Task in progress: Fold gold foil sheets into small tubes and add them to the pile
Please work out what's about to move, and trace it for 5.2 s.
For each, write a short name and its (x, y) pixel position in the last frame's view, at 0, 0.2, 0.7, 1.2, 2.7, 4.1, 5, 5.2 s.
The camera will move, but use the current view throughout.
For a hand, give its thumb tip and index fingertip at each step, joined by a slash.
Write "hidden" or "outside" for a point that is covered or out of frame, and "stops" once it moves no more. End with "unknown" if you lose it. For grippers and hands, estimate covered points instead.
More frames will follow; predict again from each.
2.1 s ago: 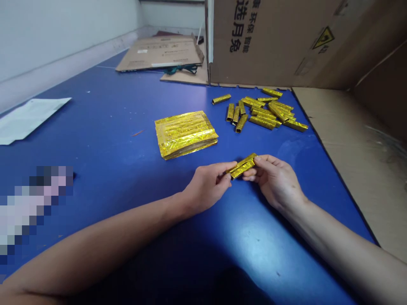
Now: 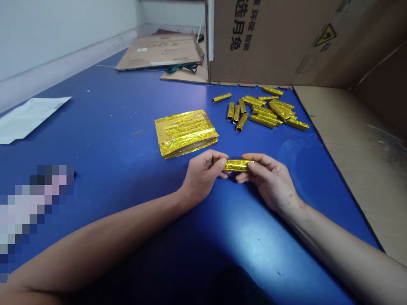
partly folded gold foil tube: (237, 165) (235, 167) (233, 167) (236, 167) (240, 164) (237, 175) (236, 162) (239, 164)
left hand: (228, 160)/(228, 160) (228, 167)/(231, 160) (227, 168)/(233, 162) (233, 169)/(233, 162) (227, 161)/(226, 160) (227, 165)/(227, 167) stops
right hand: (248, 163)/(245, 158) (246, 165)/(245, 159) (245, 166)/(244, 158) (245, 166)/(245, 158) (244, 168)/(244, 159) (235, 180)/(229, 165) (247, 163)/(248, 164) (249, 162)/(249, 164)

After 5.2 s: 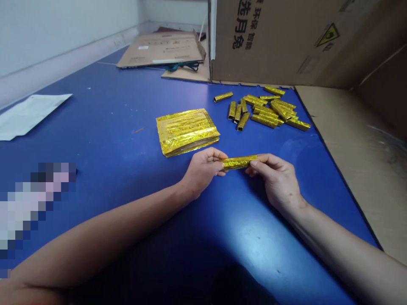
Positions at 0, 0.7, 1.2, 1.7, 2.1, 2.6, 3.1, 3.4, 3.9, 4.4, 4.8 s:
left hand: (226, 164)/(228, 160) (228, 165)/(230, 160) (221, 166)/(224, 160) (226, 168)/(228, 162) (227, 169)/(230, 161) (228, 170)/(230, 163) (227, 170)/(228, 162) (227, 171)/(229, 163) (229, 175)/(233, 165) (230, 175)/(233, 163) (233, 179)/(237, 170)
right hand: (250, 161)/(251, 163) (253, 160)/(253, 161) (250, 164)/(250, 165) (256, 160)/(255, 159) (257, 159)/(258, 159) (255, 157)/(256, 158) (250, 159)/(252, 161) (250, 160)/(252, 163) (251, 156)/(254, 161) stops

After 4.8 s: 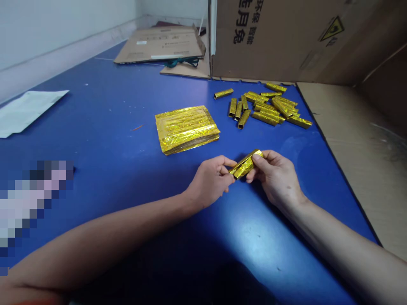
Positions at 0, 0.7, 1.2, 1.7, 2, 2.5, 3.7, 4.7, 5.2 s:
partly folded gold foil tube: (245, 164) (250, 166) (249, 170) (247, 171) (243, 168) (240, 176) (237, 179) (239, 173) (241, 170)
left hand: (234, 178)/(238, 168) (238, 177)/(248, 174) (237, 181)/(247, 182) (229, 175)/(238, 177) (227, 171)/(233, 173) (231, 175)/(237, 173) (229, 176)/(238, 166) (235, 171)/(234, 170) (237, 169)/(237, 164)
right hand: (250, 156)/(254, 157) (249, 156)/(253, 160) (252, 158)/(257, 160) (254, 159)/(257, 158) (247, 168)/(246, 162) (243, 175)/(239, 173) (241, 176)/(235, 181) (245, 171)/(244, 163) (245, 172)/(240, 166)

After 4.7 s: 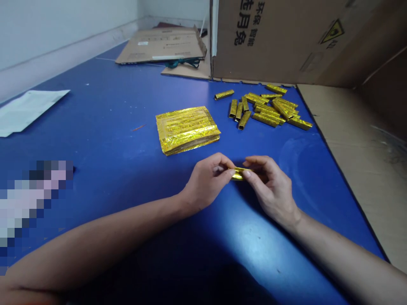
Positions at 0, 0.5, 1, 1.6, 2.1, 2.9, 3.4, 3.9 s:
left hand: (235, 172)/(235, 171) (238, 170)/(238, 165) (234, 163)/(233, 162) (231, 164)/(231, 160) (233, 169)/(233, 161) (235, 164)/(233, 161) (235, 168)/(237, 169) (233, 176)/(238, 174)
right hand: (245, 172)/(245, 164) (246, 173)/(241, 167) (247, 168)/(246, 161) (247, 170)/(242, 166) (246, 171)/(240, 168) (245, 173)/(242, 165) (240, 180)/(237, 174) (243, 183)/(235, 174)

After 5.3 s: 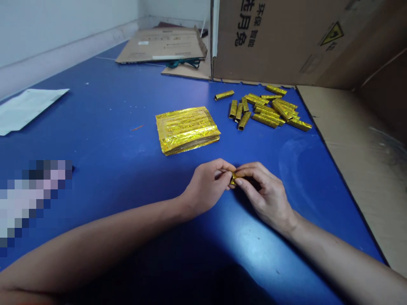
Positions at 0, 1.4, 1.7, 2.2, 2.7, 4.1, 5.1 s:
partly folded gold foil tube: (236, 180) (238, 173) (239, 175) (236, 158) (240, 164) (244, 161) (243, 160)
left hand: (232, 175)/(236, 172) (230, 166)/(230, 167) (232, 172)/(230, 164) (221, 159)/(222, 158) (225, 163)/(225, 160) (228, 165)/(225, 171) (224, 162)/(221, 167)
right hand: (238, 180)/(235, 179) (242, 171)/(233, 167) (236, 180)/(228, 170) (250, 166)/(255, 161) (249, 165)/(248, 167) (259, 157)/(257, 158) (256, 157)/(254, 157)

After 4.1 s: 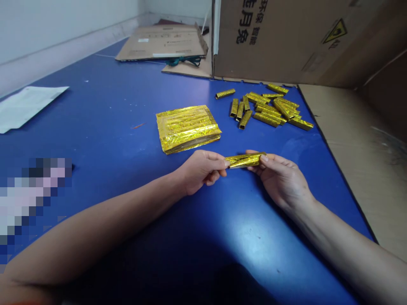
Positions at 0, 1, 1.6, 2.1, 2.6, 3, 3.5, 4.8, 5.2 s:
partly folded gold foil tube: (245, 160) (244, 159) (248, 163) (248, 166) stops
left hand: (229, 164)/(226, 170) (225, 161)/(222, 165) (235, 172)/(235, 180) (237, 175)/(236, 181) (243, 180)/(241, 158) (232, 171)/(240, 173) (229, 175)/(244, 172) (239, 182)/(241, 177) (239, 179)/(240, 176)

